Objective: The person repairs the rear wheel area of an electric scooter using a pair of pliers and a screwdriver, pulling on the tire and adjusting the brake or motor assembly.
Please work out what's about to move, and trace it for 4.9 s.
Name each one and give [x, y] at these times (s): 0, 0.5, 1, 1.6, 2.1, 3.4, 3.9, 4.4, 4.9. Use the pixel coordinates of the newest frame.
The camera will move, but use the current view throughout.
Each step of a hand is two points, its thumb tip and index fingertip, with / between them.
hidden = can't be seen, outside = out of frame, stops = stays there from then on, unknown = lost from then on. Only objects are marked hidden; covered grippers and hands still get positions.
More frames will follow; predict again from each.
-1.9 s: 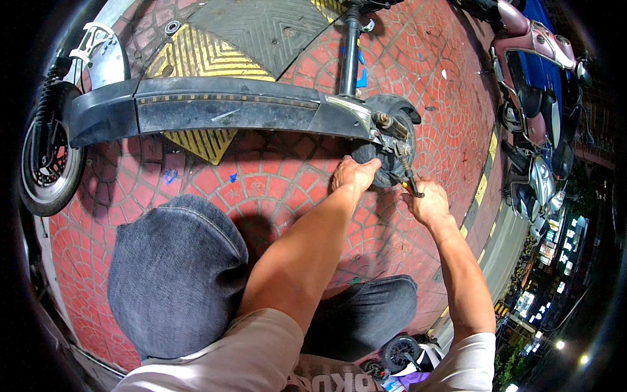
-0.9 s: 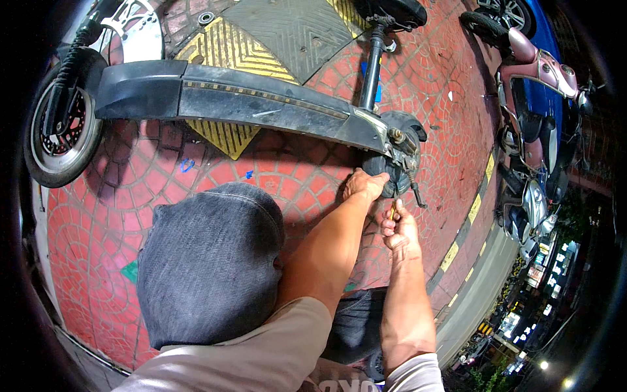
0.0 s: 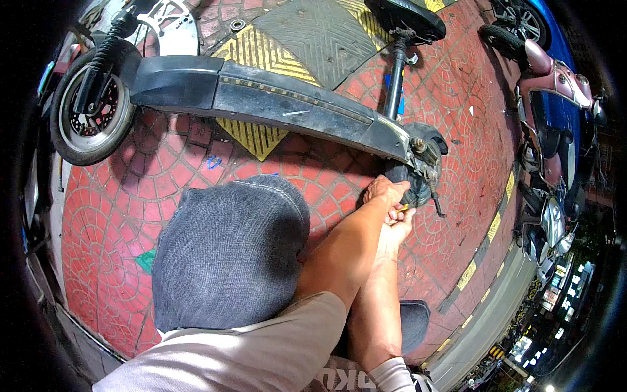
pliers with yellow-orange handles: [404, 208] [399, 203] [402, 199] [431, 221] [430, 212] [406, 216] [402, 207] [405, 203] [421, 222]
left hand: [408, 183]/[395, 197] [407, 182]/[396, 194] [409, 182]/[396, 193] [407, 183]/[382, 183] [406, 184]/[382, 183] [407, 192]/[382, 189] [407, 183]/[389, 191] [409, 182]/[400, 193] [410, 180]/[382, 182]
right hand: [416, 210]/[403, 214] [415, 204]/[399, 205] [416, 205]/[403, 199] [426, 226]/[426, 232] [433, 222]/[438, 219] [415, 210]/[407, 220] [415, 205]/[401, 214] [413, 203]/[399, 203] [418, 225]/[414, 235]

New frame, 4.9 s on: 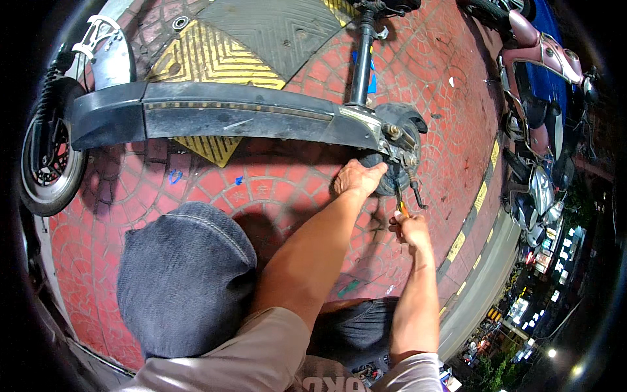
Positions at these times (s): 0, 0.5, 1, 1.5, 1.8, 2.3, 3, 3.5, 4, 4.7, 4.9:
pliers with yellow-orange handles: [402, 207] [412, 194] [409, 191] [398, 201] [388, 213] [386, 209] [410, 196] [403, 196] [404, 187] [404, 191] [406, 208]
left hand: [386, 166]/[357, 169] [383, 167]/[355, 169] [383, 161]/[355, 171] [382, 162]/[353, 171] [380, 171]/[357, 172] [383, 168]/[356, 172] [383, 159]/[354, 166] [383, 156]/[349, 152] [377, 156]/[343, 157] [373, 150]/[345, 150] [374, 152]/[346, 150]
right hand: [398, 210]/[395, 220] [421, 207]/[424, 203] [417, 201]/[423, 202] [395, 205]/[395, 220] [395, 202]/[384, 209] [397, 203]/[387, 211] [409, 203]/[419, 209] [404, 203]/[410, 205] [408, 189]/[411, 189] [408, 196]/[413, 199] [411, 194]/[412, 195]

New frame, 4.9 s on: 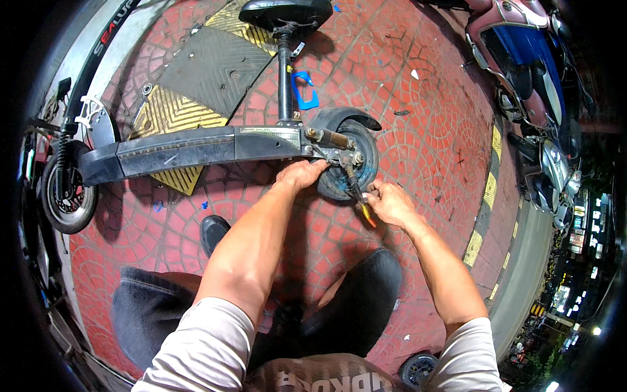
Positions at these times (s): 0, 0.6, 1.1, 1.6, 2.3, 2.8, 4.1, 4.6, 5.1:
pliers with yellow-orange handles: [365, 211] [359, 202] [359, 199] [356, 183] [363, 193] [362, 198] stops
right hand: [366, 195]/[372, 197] [364, 197]/[364, 191] [364, 197]/[363, 189] [361, 184]/[364, 182] [367, 189]/[371, 189] [358, 191]/[369, 194] stops

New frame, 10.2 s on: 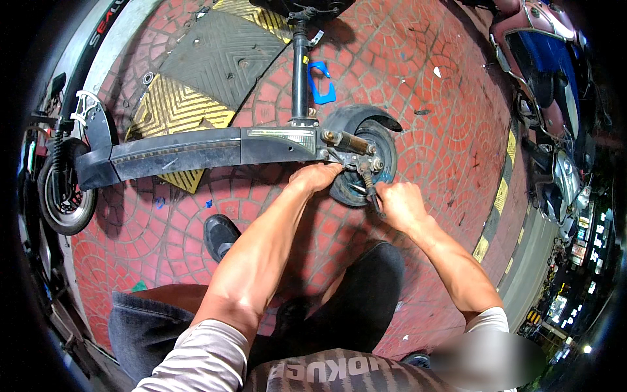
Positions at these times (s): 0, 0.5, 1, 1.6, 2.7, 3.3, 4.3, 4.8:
pliers with yellow-orange handles: [372, 198] [378, 192] [383, 204] [374, 212] [374, 205] [376, 207] [365, 216] [373, 222]

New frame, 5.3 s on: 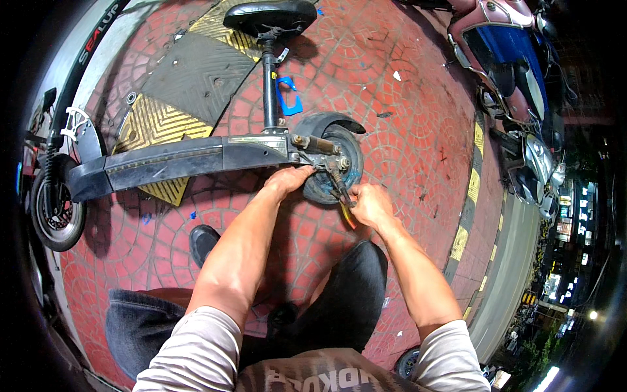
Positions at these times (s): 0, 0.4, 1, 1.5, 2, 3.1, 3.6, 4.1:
pliers with yellow-orange handles: [346, 213] [341, 211] [342, 194] [346, 195] [344, 199] [344, 199] [351, 183] [345, 184]
right hand: [347, 198]/[352, 198] [342, 198]/[349, 199] [346, 191]/[353, 192] [350, 197]/[355, 196] [348, 195]/[354, 197] [345, 193]/[351, 192] [355, 188]/[363, 186] [344, 191]/[355, 188]

